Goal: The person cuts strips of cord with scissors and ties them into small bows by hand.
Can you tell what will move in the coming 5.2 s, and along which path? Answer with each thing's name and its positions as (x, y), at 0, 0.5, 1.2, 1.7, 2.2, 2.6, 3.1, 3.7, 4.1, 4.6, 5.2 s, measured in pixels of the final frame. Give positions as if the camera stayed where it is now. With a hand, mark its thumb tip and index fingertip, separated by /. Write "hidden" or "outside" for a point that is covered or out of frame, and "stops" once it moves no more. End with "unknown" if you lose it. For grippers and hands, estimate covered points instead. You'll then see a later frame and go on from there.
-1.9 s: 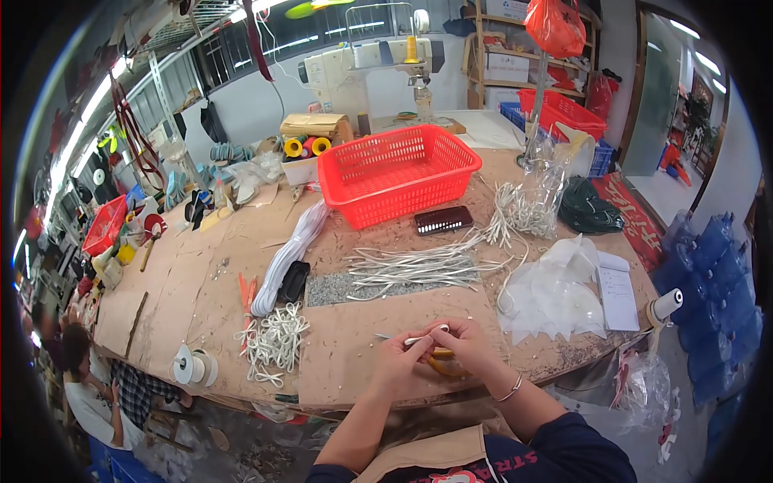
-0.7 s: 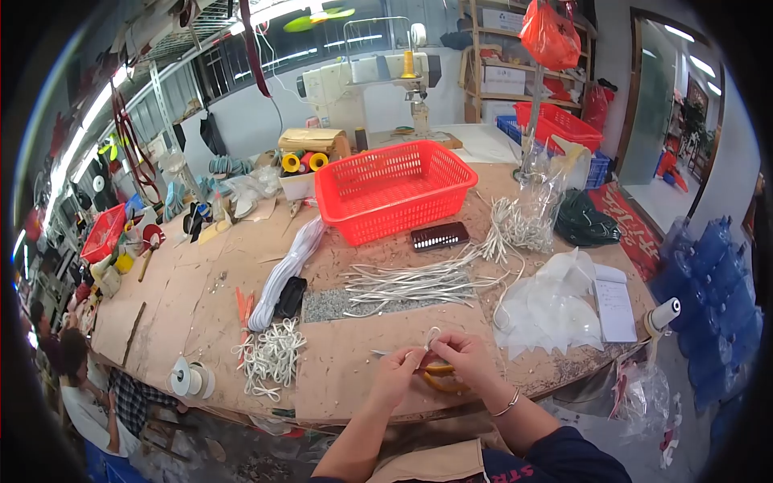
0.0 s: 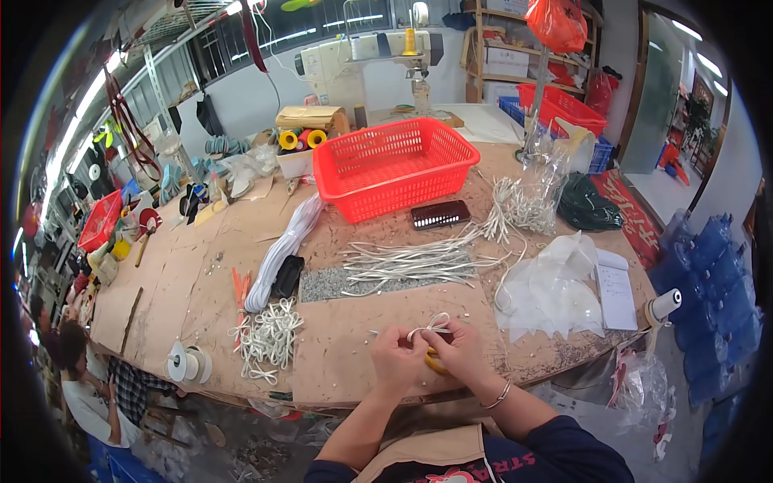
scissors with green and yellow handles: (426, 348) (426, 348) (426, 348) (426, 348) (426, 348) (426, 348) (426, 348) (423, 345) (442, 356) (435, 372) (435, 378)
white cord bow: (429, 327) (427, 335) (431, 321) (429, 325) (434, 326) (427, 328) (423, 330) (395, 335) (380, 343) (379, 346) (361, 333)
left hand: (418, 332)/(414, 336) (422, 337)/(426, 330) (418, 323)/(422, 320) (419, 327)/(422, 327) (433, 337)/(435, 331) (420, 331)/(423, 331) (414, 331)/(417, 330) (398, 329)/(398, 327) (381, 334)/(376, 334) (382, 340)/(378, 338) (353, 327)/(356, 323)
right hand: (425, 334)/(429, 330) (427, 346)/(424, 339) (433, 325)/(427, 323) (440, 324)/(433, 325) (441, 319)/(436, 321) (432, 327)/(427, 328) (425, 335)/(425, 337) (441, 355)/(439, 337) (454, 374)/(446, 346) (441, 393)/(427, 361) (446, 396)/(433, 372)

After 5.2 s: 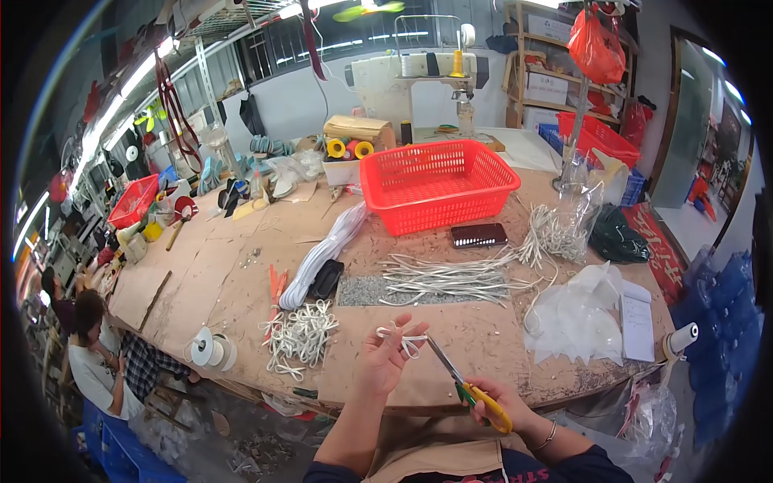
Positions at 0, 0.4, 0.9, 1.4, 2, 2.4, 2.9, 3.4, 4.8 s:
scissors with green and yellow handles: (466, 386) (465, 386) (478, 363) (489, 359) stops
white cord bow: (401, 338) (402, 338) (353, 316) hidden hidden hidden hidden hidden hidden
white cord strip: hidden hidden hidden (456, 289) (426, 321) (424, 343) (450, 340) (452, 337) (454, 350)
left hand: (394, 331)/(398, 328) (396, 333)/(399, 328) (362, 326)/(357, 317) (426, 361)/(419, 339) (433, 324)/(440, 319) (419, 338)/(433, 342) (433, 350)/(435, 345) (444, 348)/(447, 339) (450, 366)/(454, 362)
right hand: (472, 406)/(461, 383) (467, 407)/(459, 381) (487, 380)/(487, 357) (472, 297)/(473, 297) (440, 352)/(441, 345) (453, 369)/(450, 360) (462, 343)/(460, 339) (452, 345)/(454, 342) (466, 341)/(461, 334)

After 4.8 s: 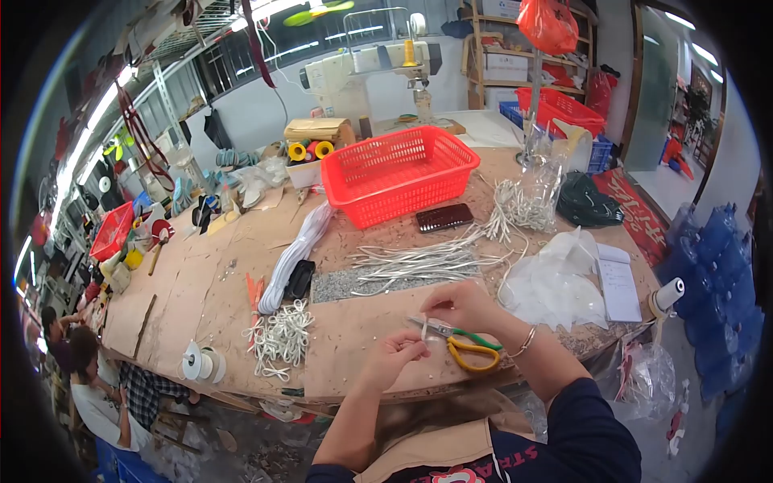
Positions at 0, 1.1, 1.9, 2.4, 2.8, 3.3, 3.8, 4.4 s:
white cord strip: (424, 331) (421, 336) (428, 338) (424, 340) (425, 339) (427, 346) (426, 345) (428, 352)
left hand: (424, 347)/(428, 343) (418, 343)/(415, 335) (424, 349)/(421, 342) (420, 349)/(417, 343) (423, 349)/(419, 343) (424, 351)/(425, 345) (421, 342)/(419, 331) (436, 360)/(434, 355)
right hand: (433, 319)/(428, 314) (425, 344)/(427, 347) (431, 347)/(437, 347) (428, 350)/(435, 349) (427, 348)/(434, 347) (430, 341)/(434, 344) (432, 334)/(430, 338) (434, 334)/(432, 334)

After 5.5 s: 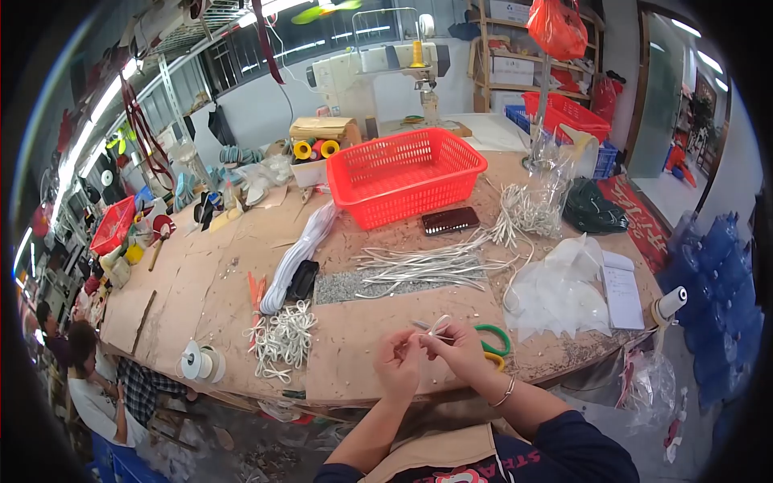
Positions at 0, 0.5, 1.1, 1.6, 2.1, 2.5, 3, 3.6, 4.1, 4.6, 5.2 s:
left hand: (413, 339)/(409, 331) (417, 338)/(420, 331) (420, 336)/(421, 325) (424, 335)/(429, 335) (414, 332)/(413, 336) (424, 332)/(427, 329) (419, 331)/(425, 324) (419, 333)/(419, 332) (429, 335)/(432, 336) (435, 345)/(437, 348) (420, 335)/(423, 337)
right hand: (424, 340)/(425, 342) (434, 334)/(428, 335) (426, 356)/(427, 356) (434, 338)/(431, 332) (433, 333)/(428, 333) (433, 337)/(430, 339) (432, 337)/(428, 330) (430, 337)/(426, 332) (436, 331)/(431, 329) (442, 329)/(436, 333) (433, 339)/(428, 336)

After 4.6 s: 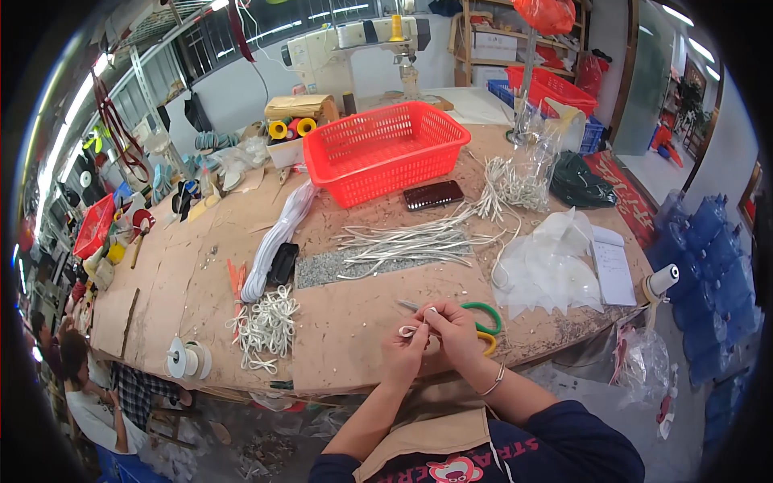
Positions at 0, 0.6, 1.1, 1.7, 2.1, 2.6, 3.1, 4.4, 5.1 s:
scissors with green and yellow handles: (460, 320) (460, 320) (460, 320) (460, 320) (460, 320) (460, 320) (460, 320) (460, 320) (437, 332)
white cord strip: (420, 325) (419, 315) (411, 312) (405, 312) (411, 309) (411, 312) (411, 312) (412, 311) (366, 314)
left hand: (424, 326)/(426, 330) (407, 317)/(410, 318) (401, 313)/(400, 317) (409, 314)/(411, 309) (398, 312)/(399, 308) (409, 314)/(411, 311) (407, 313)/(411, 308) (391, 309)/(398, 305) (363, 309)/(369, 305)
right hand: (430, 310)/(423, 314) (420, 321)/(416, 317) (422, 318)/(417, 321) (420, 321)/(418, 322) (420, 318)/(418, 317) (423, 318)/(421, 321) (425, 315)/(423, 317) (416, 305)/(415, 301) (450, 364)/(441, 331)

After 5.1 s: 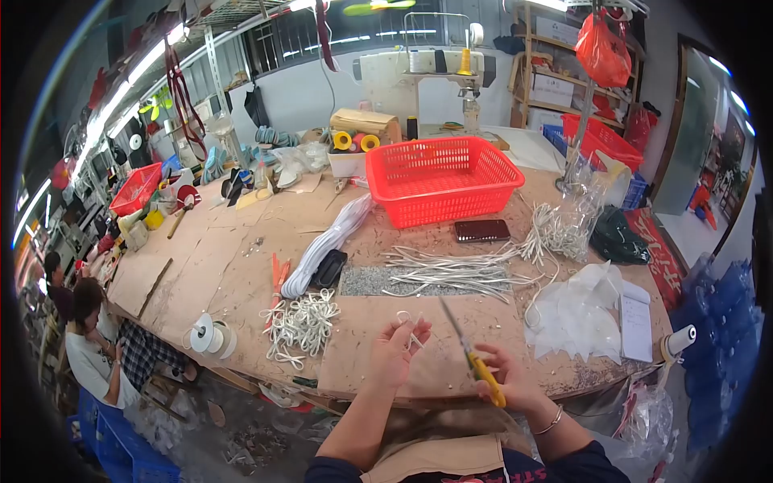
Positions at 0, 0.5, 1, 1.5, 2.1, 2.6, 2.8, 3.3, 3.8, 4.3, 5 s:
scissors with green and yellow handles: (472, 356) (458, 371) (454, 383) (450, 379) (480, 349) (487, 356) stops
white cord strip: (409, 330) (407, 336) (394, 327) (395, 324) (401, 334) (431, 335) (433, 329) (388, 321) hidden hidden hidden
white cord strip: hidden hidden hidden hidden hidden hidden hidden hidden (452, 266) (453, 276) (449, 295)
left hand: (408, 324)/(414, 322) (408, 333)/(408, 333) (384, 317)/(395, 315) (382, 316)/(393, 313) (388, 302)/(417, 322) (421, 338)/(425, 338) (423, 332)/(427, 333) (385, 326)/(387, 328) (408, 346)/(395, 319) (445, 328)/(443, 315) (416, 311)/(398, 289)
right hand: (479, 387)/(475, 356) (462, 401)/(454, 364) (457, 405)/(450, 376) (449, 404)/(447, 372) (490, 367)/(495, 342) (445, 327)/(443, 325) (444, 332)/(440, 326) (450, 333)/(450, 332) (459, 270)/(460, 270) (459, 277)/(460, 277) (502, 322)/(493, 308)

